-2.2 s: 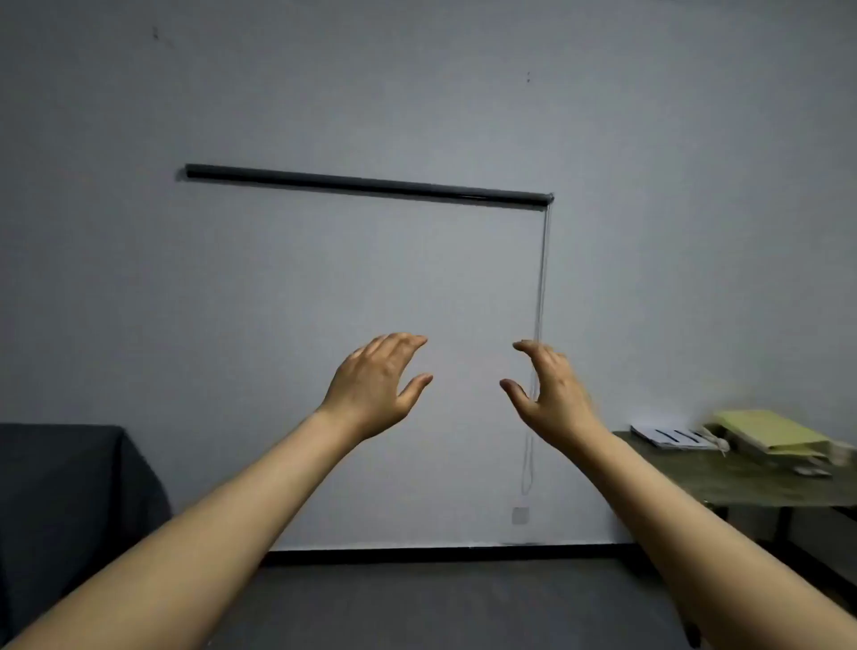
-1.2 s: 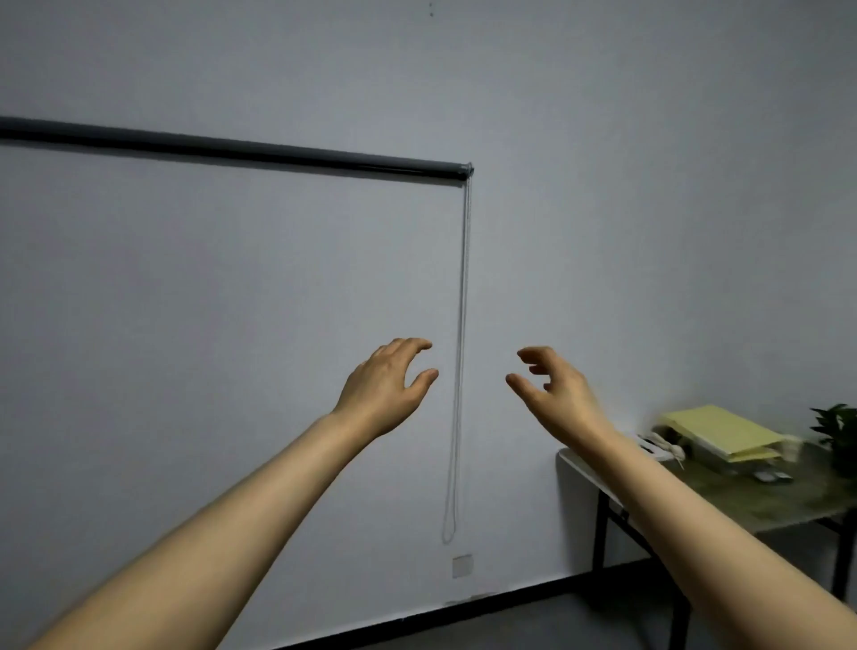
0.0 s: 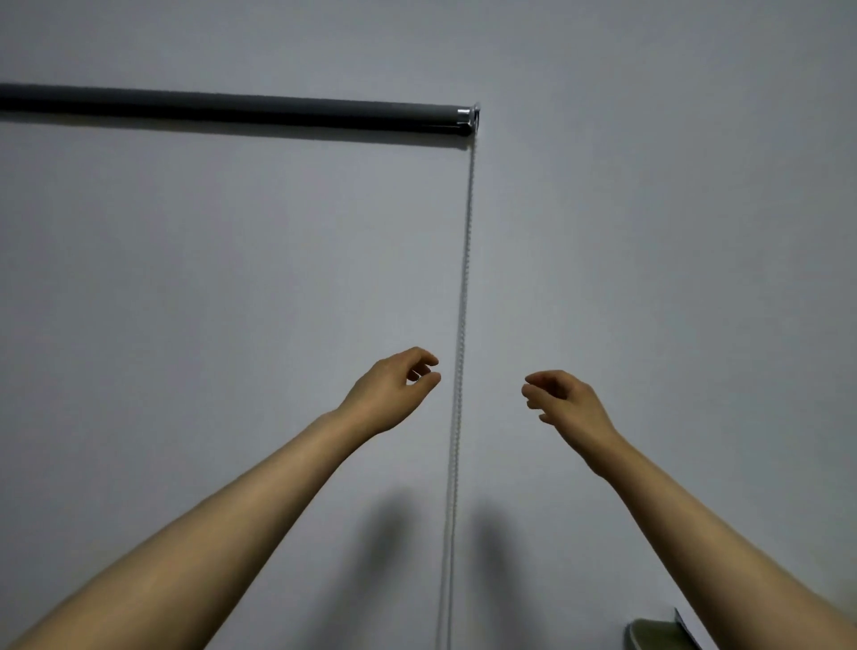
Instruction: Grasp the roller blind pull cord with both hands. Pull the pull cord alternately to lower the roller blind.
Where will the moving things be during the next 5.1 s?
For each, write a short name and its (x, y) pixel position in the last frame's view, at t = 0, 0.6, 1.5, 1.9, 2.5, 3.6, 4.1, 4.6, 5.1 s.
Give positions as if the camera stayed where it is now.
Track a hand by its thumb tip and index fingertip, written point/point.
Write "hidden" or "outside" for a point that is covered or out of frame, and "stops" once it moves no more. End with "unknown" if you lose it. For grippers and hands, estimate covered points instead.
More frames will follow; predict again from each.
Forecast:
white beaded pull cord: (458, 389) (458, 389) (461, 317) (447, 309) (458, 303) (461, 309) (460, 306) stops
dark gray roller blind: (238, 111) (238, 111) (238, 111) (400, 158) (433, 178) (430, 175) (427, 175) (413, 175) (410, 178)
left hand: (436, 371)/(438, 363) (439, 355)/(440, 354) (464, 335)/(464, 338) (466, 321)/(470, 323) (471, 309)/(483, 319) (466, 311)/(483, 313) (471, 316)/(483, 324) (471, 354)/(482, 364) (465, 316)/(477, 320)
right hand: (524, 387)/(522, 379) (484, 356)/(481, 355) (476, 325)/(471, 331) (468, 356)/(454, 366) (478, 331)/(465, 333) (478, 339)/(482, 352) (469, 334)/(456, 342) (477, 297)/(472, 297) (470, 336)/(474, 347)

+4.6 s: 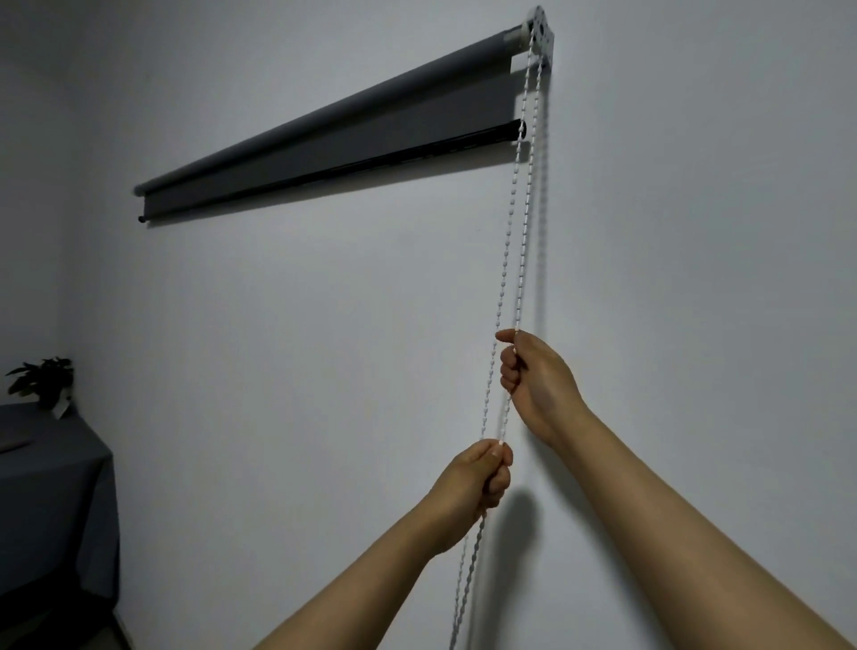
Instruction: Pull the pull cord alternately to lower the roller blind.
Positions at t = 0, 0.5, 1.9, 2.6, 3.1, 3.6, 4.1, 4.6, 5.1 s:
dark gray roller blind: (348, 135) (352, 144) (365, 156) (364, 158) (362, 161) (360, 165) (363, 167) (361, 171) (359, 176)
left hand: (496, 446)/(508, 471) (496, 373)/(522, 383) (485, 375)/(505, 379) (498, 346)/(510, 365) (490, 422)/(496, 443) (480, 388)/(505, 386) (501, 354)/(510, 367) (501, 437)/(505, 465) (487, 395)/(511, 400)
right hand: (515, 340)/(498, 341) (503, 410)/(498, 434) (503, 379)/(492, 394) (505, 396)/(482, 407) (508, 342)/(497, 344) (507, 404)/(503, 430) (493, 426)/(489, 452) (513, 326)/(500, 325) (506, 384)/(499, 400)

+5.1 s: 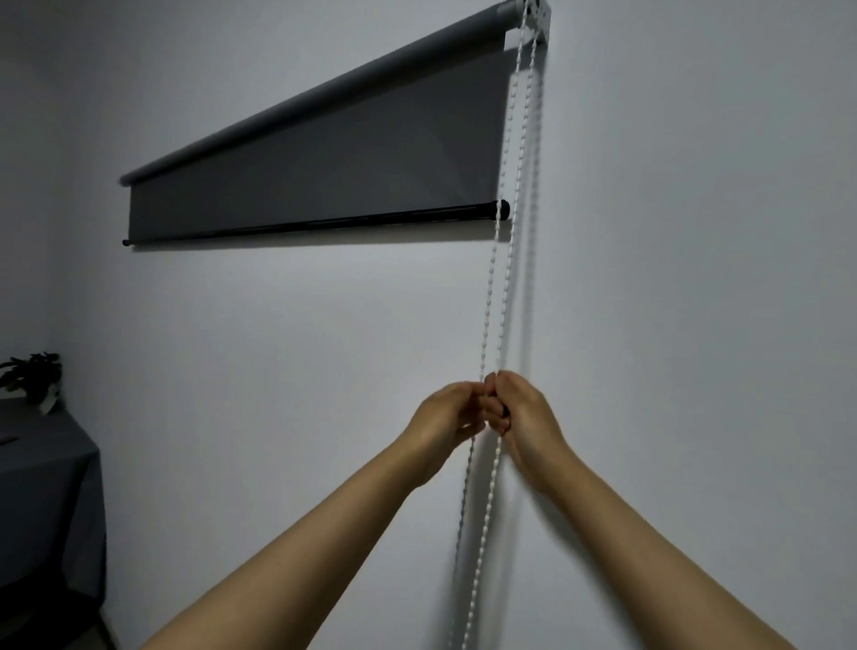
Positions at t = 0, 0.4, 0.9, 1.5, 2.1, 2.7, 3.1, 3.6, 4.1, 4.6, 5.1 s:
white beaded pull cord: (499, 351) (501, 348) (501, 342) (513, 338) (500, 344) (505, 350) (505, 345) (499, 340) (510, 346) (511, 347) (499, 348)
dark gray roller blind: (337, 154) (337, 155) (336, 154) (335, 156) (333, 165) (336, 170) (332, 170) (332, 170) (334, 177) stops
left hand: (475, 392)/(501, 397) (499, 331)/(523, 333) (497, 380)/(509, 404) (483, 412)/(515, 420) (493, 350)/(513, 359) (494, 427)/(500, 451) (474, 397)/(503, 396) (494, 335)/(517, 338) (495, 422)/(506, 447) (489, 410)/(517, 421) (496, 338)/(524, 344)
right hand: (495, 380)/(487, 397) (490, 423)/(485, 442) (510, 350)/(490, 346) (512, 356)/(502, 372) (482, 443)/(477, 464) (504, 332)/(488, 328) (502, 360)/(491, 376) (482, 435)/(473, 448) (506, 366)/(481, 365) (512, 358)/(500, 380) (484, 449)/(489, 477)

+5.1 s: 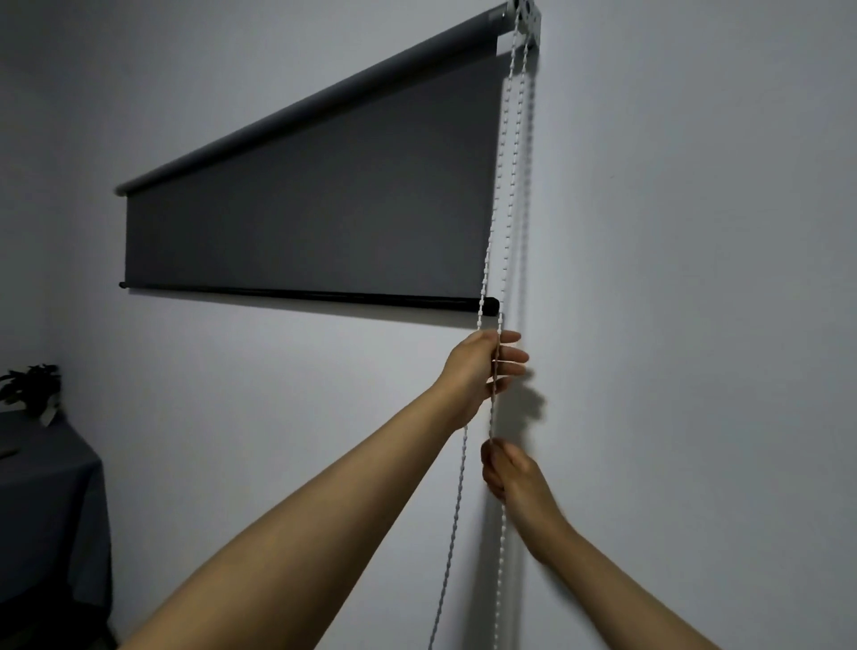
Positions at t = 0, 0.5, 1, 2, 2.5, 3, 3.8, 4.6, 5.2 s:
dark gray roller blind: (331, 192) (329, 195) (330, 198) (330, 203) (325, 202) (321, 206) (317, 210) (314, 214) (316, 220)
left hand: (493, 339)/(520, 343) (489, 422)/(493, 447) (497, 428)/(514, 434) (484, 392)/(495, 410) (493, 413)/(523, 423) (494, 319)/(526, 323) (492, 420)/(503, 443) (498, 329)/(515, 338) (491, 415)/(504, 439)
right hand: (485, 447)/(491, 473) (505, 361)/(485, 362) (501, 370)/(491, 392) (506, 335)/(489, 330) (518, 317)/(503, 330) (492, 410)/(484, 430) (506, 326)/(490, 337) (489, 425)/(482, 449) (502, 328)/(481, 333)

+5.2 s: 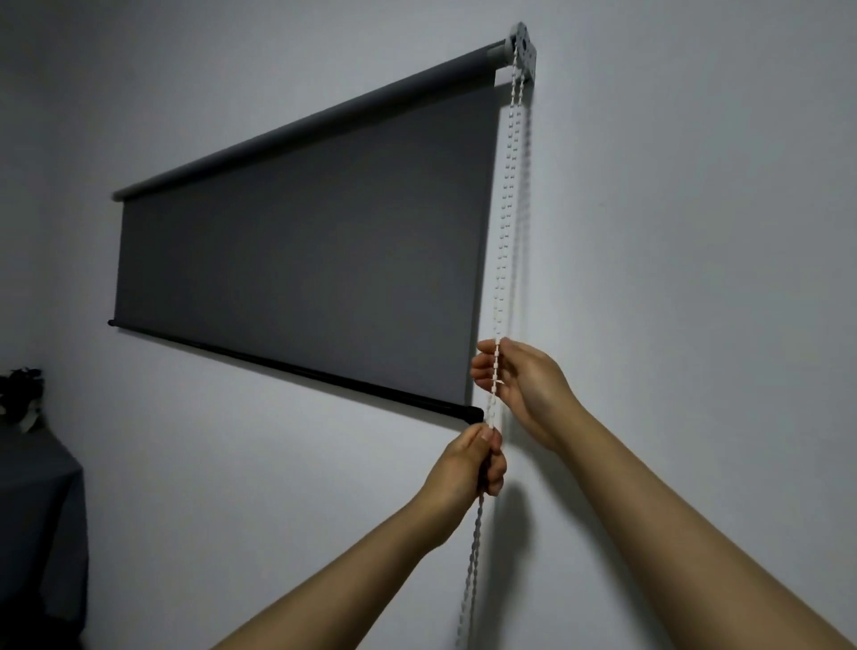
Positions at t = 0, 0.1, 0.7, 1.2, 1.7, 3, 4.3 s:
dark gray roller blind: (321, 237) (321, 237) (320, 241) (316, 243) (318, 247) (317, 251) (317, 260)
left hand: (485, 429)/(498, 453) (487, 433)/(502, 458) (492, 360)/(521, 369) (490, 365)/(506, 389) (494, 440)/(509, 468) (486, 367)/(502, 392) (489, 354)/(504, 373)
right hand: (497, 345)/(477, 349) (497, 348)/(479, 356) (507, 392)/(485, 409) (492, 432)/(473, 448) (498, 359)/(481, 370) (512, 373)/(490, 379) (484, 432)/(467, 450)

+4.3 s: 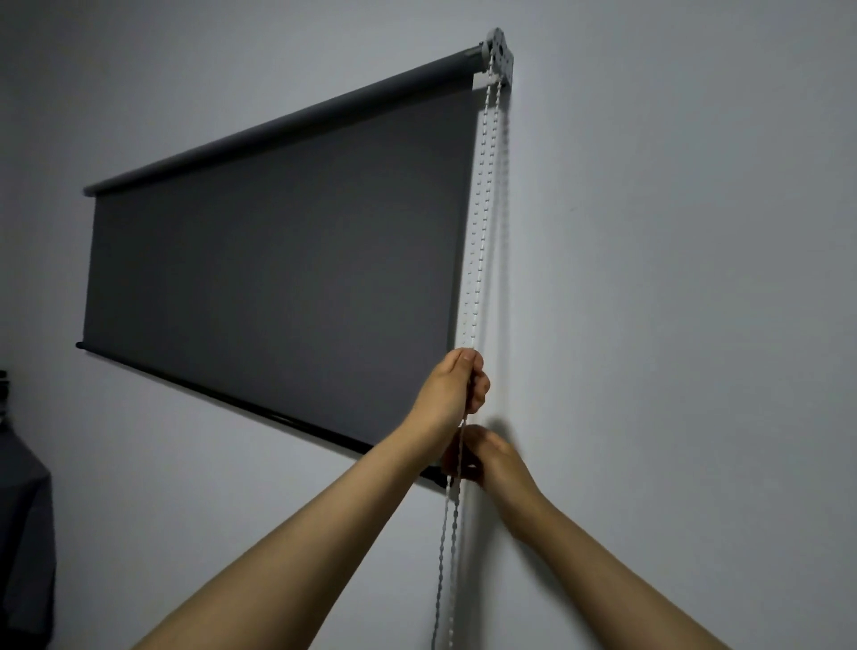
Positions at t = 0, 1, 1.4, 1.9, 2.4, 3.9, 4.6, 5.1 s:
dark gray roller blind: (292, 259) (296, 262) (295, 264) (298, 268) (299, 267) (296, 274) (296, 278) (296, 282)
left hand: (466, 354)/(480, 373) (448, 399)/(474, 410) (466, 351)/(486, 365) (465, 433)/(475, 462) (463, 409)/(485, 411) (460, 398)/(483, 409) (464, 357)/(478, 375) (468, 427)/(478, 453)
right hand: (461, 432)/(443, 450) (470, 401)/(462, 429) (458, 440)/(451, 465) (481, 362)/(459, 365) (486, 371)/(472, 396) (476, 384)/(463, 409) (458, 442)/(437, 456) (477, 340)/(458, 346)

